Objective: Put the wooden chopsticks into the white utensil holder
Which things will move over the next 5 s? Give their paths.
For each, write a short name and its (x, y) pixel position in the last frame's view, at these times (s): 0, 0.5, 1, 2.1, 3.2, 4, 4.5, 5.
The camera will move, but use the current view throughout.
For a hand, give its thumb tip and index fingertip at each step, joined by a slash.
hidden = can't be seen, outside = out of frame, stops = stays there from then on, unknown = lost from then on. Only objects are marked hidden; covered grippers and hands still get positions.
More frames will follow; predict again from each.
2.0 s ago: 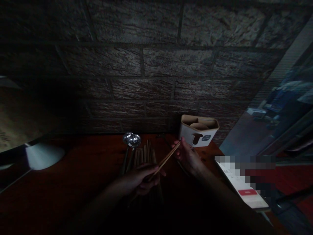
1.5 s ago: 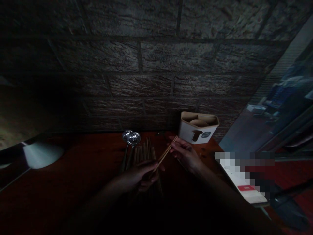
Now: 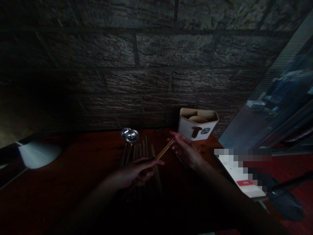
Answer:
pair of wooden chopsticks: (157, 159) (157, 157) (156, 158) (151, 154) (132, 145) (152, 149) (154, 150) (139, 139)
pair of wooden chopsticks: hidden hidden hidden hidden (157, 159) (160, 149) (161, 149) (156, 169)
left hand: (157, 160)/(163, 164) (157, 160)/(162, 165) (155, 156)/(160, 167) (151, 153)/(156, 154) (139, 139)/(141, 143) (154, 154)/(158, 154) (155, 156)/(158, 161) (144, 143)/(147, 144)
right hand: (176, 136)/(170, 135) (173, 140)/(170, 135) (183, 130)/(175, 130) (180, 134)/(177, 136) (151, 151)/(154, 155) (165, 131)/(163, 128) (172, 125)/(170, 123) (159, 139)/(160, 143)

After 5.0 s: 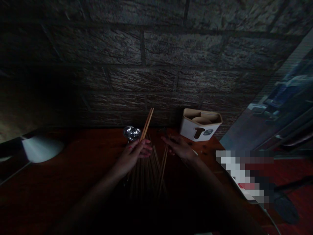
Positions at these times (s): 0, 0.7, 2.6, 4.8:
pair of wooden chopsticks: (142, 138) (155, 152) (193, 106) hidden
white utensil holder: (200, 125) (200, 125) (200, 125) (194, 182)
left hand: (148, 141)/(151, 143) (157, 153)/(160, 159) (147, 144)/(151, 145) (167, 189)/(172, 162)
right hand: (162, 139)/(163, 142) (160, 136)/(157, 138) (190, 110)/(190, 111) (179, 225)/(163, 209)

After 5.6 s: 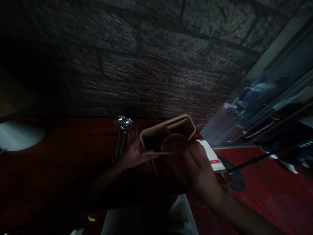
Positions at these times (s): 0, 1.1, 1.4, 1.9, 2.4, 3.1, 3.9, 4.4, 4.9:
pair of wooden chopsticks: (146, 150) (146, 150) (146, 150) (146, 150) (147, 150) (149, 151) (146, 143) (148, 141) (149, 144)
white utensil holder: (168, 137) (188, 118) (186, 116) stops
right hand: (173, 160)/(169, 149) (190, 120)/(189, 116) (187, 118)/(187, 114) (155, 125)/(154, 126) (145, 144)/(146, 140) (141, 142)/(140, 144) (147, 135)/(145, 141) (153, 129)/(149, 130) (148, 134)/(147, 131)

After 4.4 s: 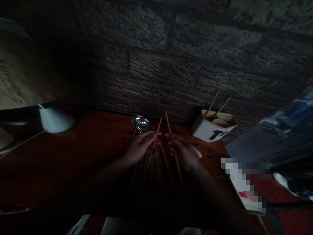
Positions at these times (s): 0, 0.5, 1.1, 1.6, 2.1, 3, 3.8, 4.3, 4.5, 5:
pair of wooden chopsticks: (164, 148) (164, 152) (162, 154) (161, 158) (163, 162) (154, 142) (140, 137) (139, 136) (138, 136) (136, 135)
slotted metal ladle: hidden hidden hidden hidden hidden hidden (185, 137) (183, 137) (188, 135) (193, 129)
left hand: (157, 135)/(162, 134) (160, 138)/(159, 138) (162, 140)/(161, 139) (164, 148)/(163, 140) (169, 157)/(170, 154) (162, 142)/(166, 145) (148, 131)/(149, 132) (146, 130)/(147, 132) (145, 129)/(144, 131) (140, 125)/(144, 127)
right hand: (171, 136)/(166, 136) (164, 141)/(163, 136) (166, 142)/(165, 143) (164, 145)/(163, 145) (181, 131)/(176, 135) (180, 136)/(182, 134) (187, 138)/(185, 139) (186, 141)/(186, 141) (190, 138)/(189, 136) (192, 131)/(194, 129)

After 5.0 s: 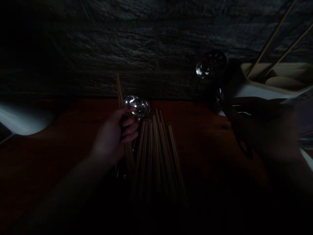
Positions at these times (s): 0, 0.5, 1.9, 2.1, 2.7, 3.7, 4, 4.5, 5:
pair of wooden chopsticks: (125, 127) (134, 129) (174, 151) (176, 149) (176, 151) (177, 148) (186, 140) (193, 142) (195, 138)
slotted metal ladle: (225, 104) (199, 120) (200, 118) stops
left hand: (130, 110)/(134, 112) (142, 116)/(148, 117) (181, 151)/(191, 158) (181, 153)/(187, 153) (177, 150)/(181, 140) (177, 152)/(188, 151) (182, 157)/(192, 157) (180, 154)/(183, 152) (188, 175)/(191, 159)
right hand: (224, 108)/(225, 104) (205, 125)/(201, 125) (181, 136)/(176, 141) (186, 132)/(181, 137) (204, 121)/(203, 107) (208, 118)/(202, 122) (206, 125)/(200, 123) (203, 128)/(194, 127) (198, 135)/(188, 123)

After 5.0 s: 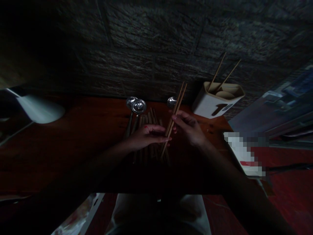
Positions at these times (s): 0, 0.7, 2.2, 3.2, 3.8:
pair of wooden chopsticks: (173, 120) (172, 124) (174, 128) (167, 130) (165, 122)
left hand: (169, 140)/(172, 134) (170, 141)/(175, 136) (173, 143)/(176, 143) (166, 134)/(169, 136) (163, 126)/(164, 131)
right hand: (174, 117)/(170, 113) (171, 121)/(169, 117) (178, 114)/(174, 110) (191, 107)/(191, 104) (187, 106)/(183, 110)

